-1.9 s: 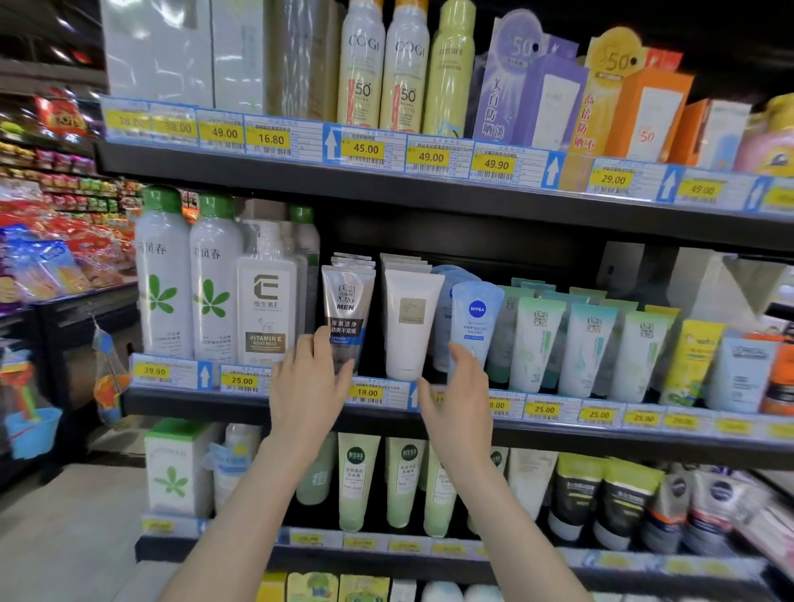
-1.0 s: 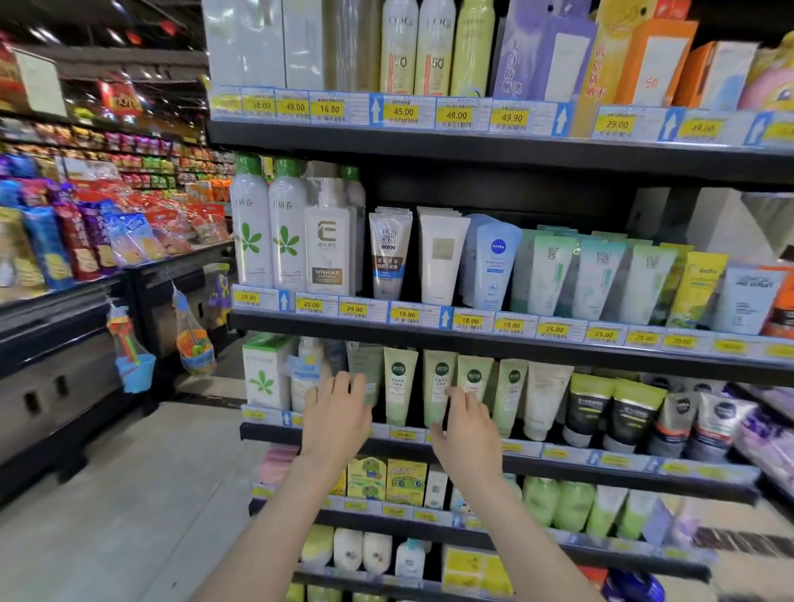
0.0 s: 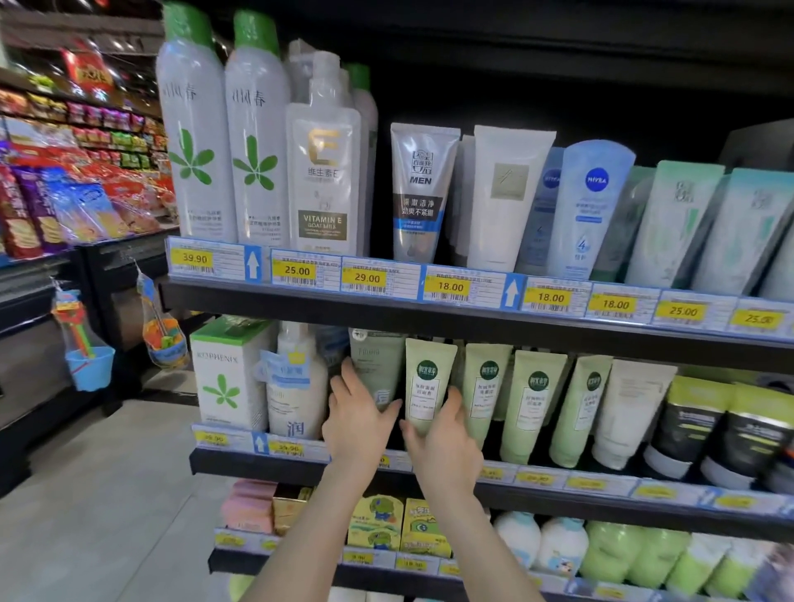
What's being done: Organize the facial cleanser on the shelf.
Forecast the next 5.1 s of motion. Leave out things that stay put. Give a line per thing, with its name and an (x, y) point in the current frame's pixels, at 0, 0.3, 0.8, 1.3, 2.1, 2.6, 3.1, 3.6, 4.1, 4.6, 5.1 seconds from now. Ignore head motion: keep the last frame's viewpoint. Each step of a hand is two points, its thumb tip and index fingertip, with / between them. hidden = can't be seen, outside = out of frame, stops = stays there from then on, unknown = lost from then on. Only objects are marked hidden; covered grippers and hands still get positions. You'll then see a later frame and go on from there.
gray-green cleanser tube: (377, 366) (377, 368) (372, 380) (371, 388) stops
left hand: (399, 397)/(343, 359) (390, 402)/(344, 367) (386, 417)/(338, 374) (388, 432)/(351, 389) (500, 442)/(489, 393) (504, 429)/(464, 373) (484, 412)/(449, 363) (498, 430)/(455, 378) (496, 428)/(449, 385) (499, 432)/(450, 386) (495, 450)/(479, 417)
right hand: (407, 411)/(454, 381) (411, 413)/(452, 388) (410, 424)/(448, 397) (441, 428)/(473, 394) (532, 472)/(557, 440) (515, 432)/(558, 398) (513, 425)/(553, 397) (524, 437)/(554, 408) (521, 439)/(552, 410) (519, 440)/(551, 412) (575, 474)/(594, 448)

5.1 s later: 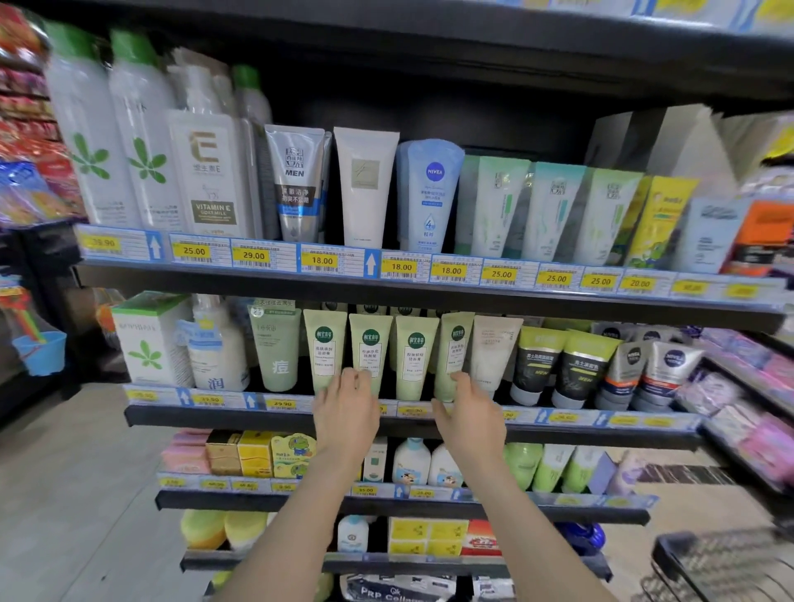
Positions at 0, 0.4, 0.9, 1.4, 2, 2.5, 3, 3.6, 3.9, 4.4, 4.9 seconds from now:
left hand: (371, 388)/(363, 365) (417, 401)/(413, 377) (463, 384)/(459, 360) (473, 394)/(455, 356) (466, 368)/(435, 325) (462, 372)/(432, 329) (466, 386)/(430, 345) (465, 385)/(429, 345) (465, 383)/(429, 343) (466, 390)/(430, 354) (521, 421)/(508, 393)
right hand: (434, 403)/(452, 384) (470, 408)/(490, 383) (495, 391)/(526, 357) (487, 374)/(519, 339) (477, 370)/(516, 346) (480, 373)/(514, 348) (484, 380)/(517, 353) (481, 380)/(514, 353) (482, 381)/(515, 355) (491, 387)/(520, 355) (579, 410)/(607, 378)

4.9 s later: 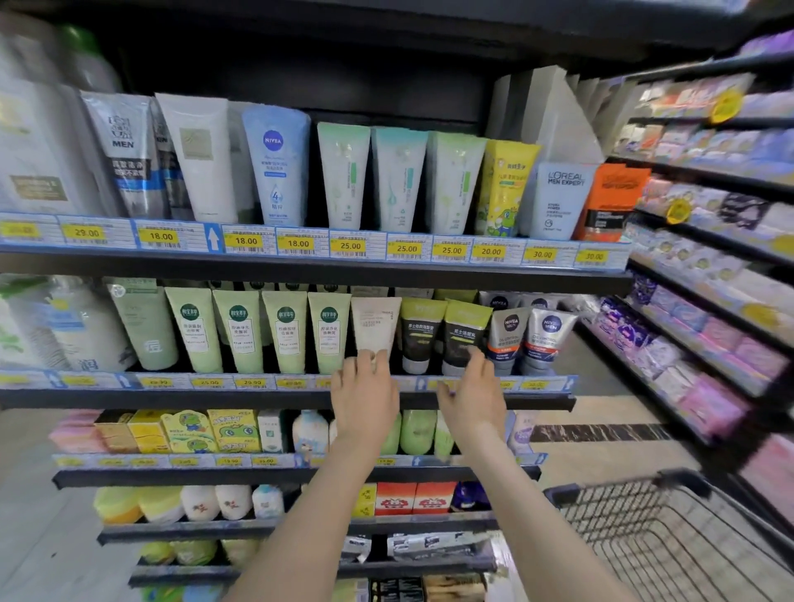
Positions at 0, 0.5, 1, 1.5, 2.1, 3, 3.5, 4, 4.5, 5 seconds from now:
left hand: (386, 389)/(378, 363) (439, 384)/(422, 347) (434, 350)/(402, 316) (432, 341)/(396, 309) (438, 350)/(398, 322) (435, 359)/(394, 340) (434, 359)/(391, 341) (470, 390)/(446, 360) (520, 362)/(486, 330) (518, 352)/(478, 324)
right hand: (440, 377)/(472, 345) (461, 368)/(492, 327) (452, 363)/(484, 332) (451, 348)/(486, 324) (453, 349)/(486, 327) (451, 355)/(488, 332) (454, 357)/(488, 333) (505, 373)/(534, 351) (536, 358)/(579, 336) (526, 350)/(570, 325)

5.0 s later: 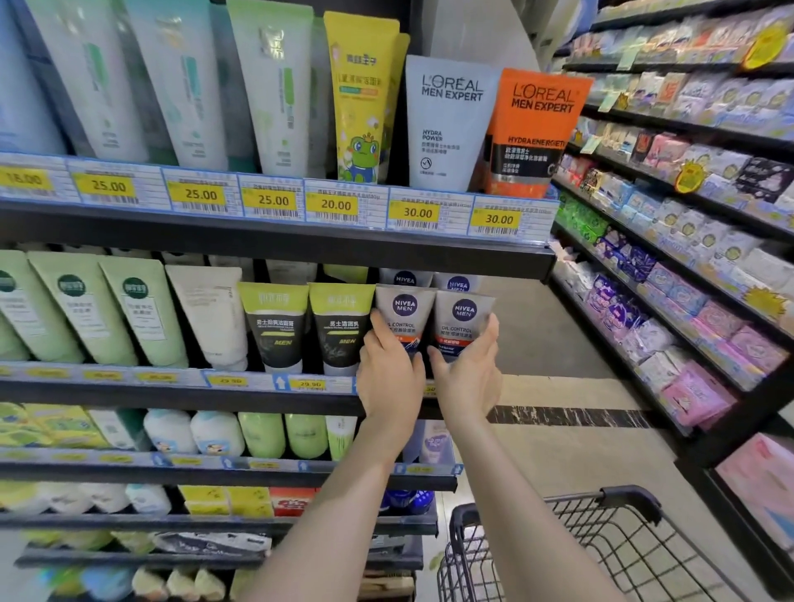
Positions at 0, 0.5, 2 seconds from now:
left hand: (418, 346)/(369, 306) (428, 358)/(379, 331) (375, 365)/(365, 345)
right hand: (433, 343)/(493, 313) (439, 344)/(492, 312) (449, 370)/(468, 348)

